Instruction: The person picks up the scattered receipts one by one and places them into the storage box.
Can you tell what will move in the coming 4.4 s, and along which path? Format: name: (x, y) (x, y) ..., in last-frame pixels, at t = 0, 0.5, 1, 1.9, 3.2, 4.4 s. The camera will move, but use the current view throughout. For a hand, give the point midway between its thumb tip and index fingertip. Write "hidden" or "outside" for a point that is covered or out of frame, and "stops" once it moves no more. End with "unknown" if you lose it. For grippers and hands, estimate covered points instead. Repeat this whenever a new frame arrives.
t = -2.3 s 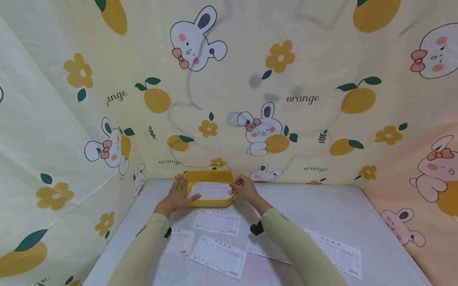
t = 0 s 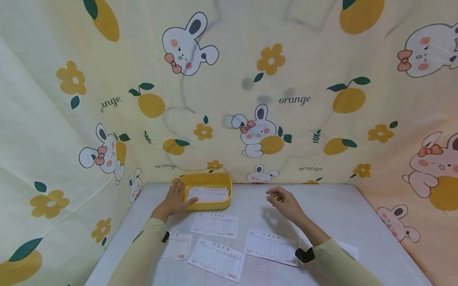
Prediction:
right hand: (271, 196) (285, 203) (300, 212) (327, 228) (343, 246) (342, 240)

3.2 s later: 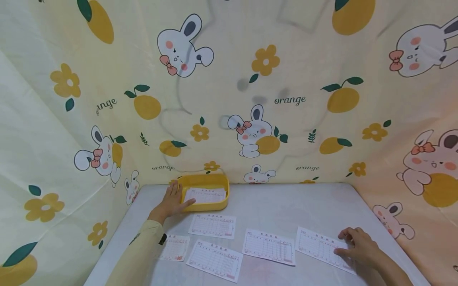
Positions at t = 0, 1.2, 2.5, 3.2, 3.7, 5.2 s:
white paper receipt: (324, 249) (324, 248) (292, 213) (262, 202) (248, 196) (222, 186)
right hand: (339, 244) (339, 239) (313, 206) (283, 196) (268, 190) (242, 183)

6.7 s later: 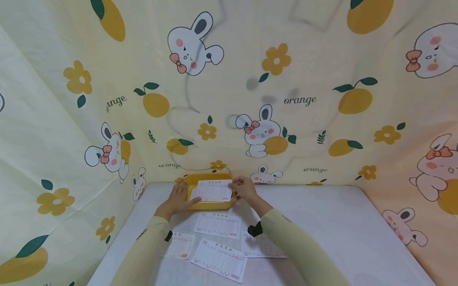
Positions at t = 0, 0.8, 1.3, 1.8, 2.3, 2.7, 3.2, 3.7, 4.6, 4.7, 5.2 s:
right hand: (235, 184) (232, 184) (238, 182) (249, 187) (261, 200) (267, 214) (284, 228) (289, 238) (290, 244) stops

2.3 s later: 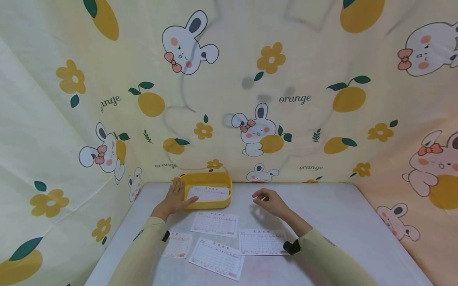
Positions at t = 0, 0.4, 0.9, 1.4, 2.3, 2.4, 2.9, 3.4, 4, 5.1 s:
white paper receipt: (264, 242) (264, 242) (264, 242) (264, 242) (264, 242) (265, 242) (265, 240) (264, 231) (262, 218) (245, 191)
right hand: (258, 199) (264, 213) (281, 226) (285, 236) (286, 242) (287, 242) (288, 241) (288, 234) (286, 218) (267, 195)

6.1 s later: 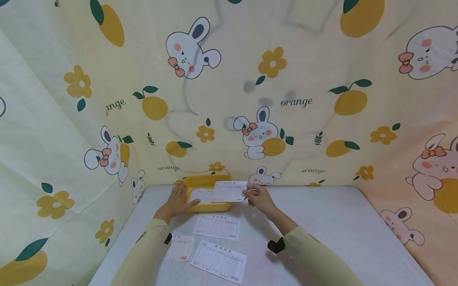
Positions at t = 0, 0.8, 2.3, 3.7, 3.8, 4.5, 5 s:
white paper receipt: (230, 191) (216, 191) (209, 193) stops
right hand: (248, 191) (237, 191) (230, 192) (241, 208) (241, 209) (240, 219) (239, 223)

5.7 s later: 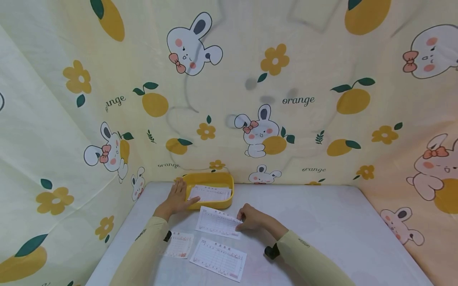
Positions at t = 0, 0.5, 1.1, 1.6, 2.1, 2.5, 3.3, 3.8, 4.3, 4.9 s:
white paper receipt: (219, 222) (220, 223) (225, 218) (232, 209) (234, 194) (233, 191) (221, 188) (213, 189) (210, 189) (209, 191)
right hand: (242, 224) (243, 222) (248, 213) (254, 204) (256, 193) (255, 188) (241, 185) (232, 185) (229, 184) (227, 187)

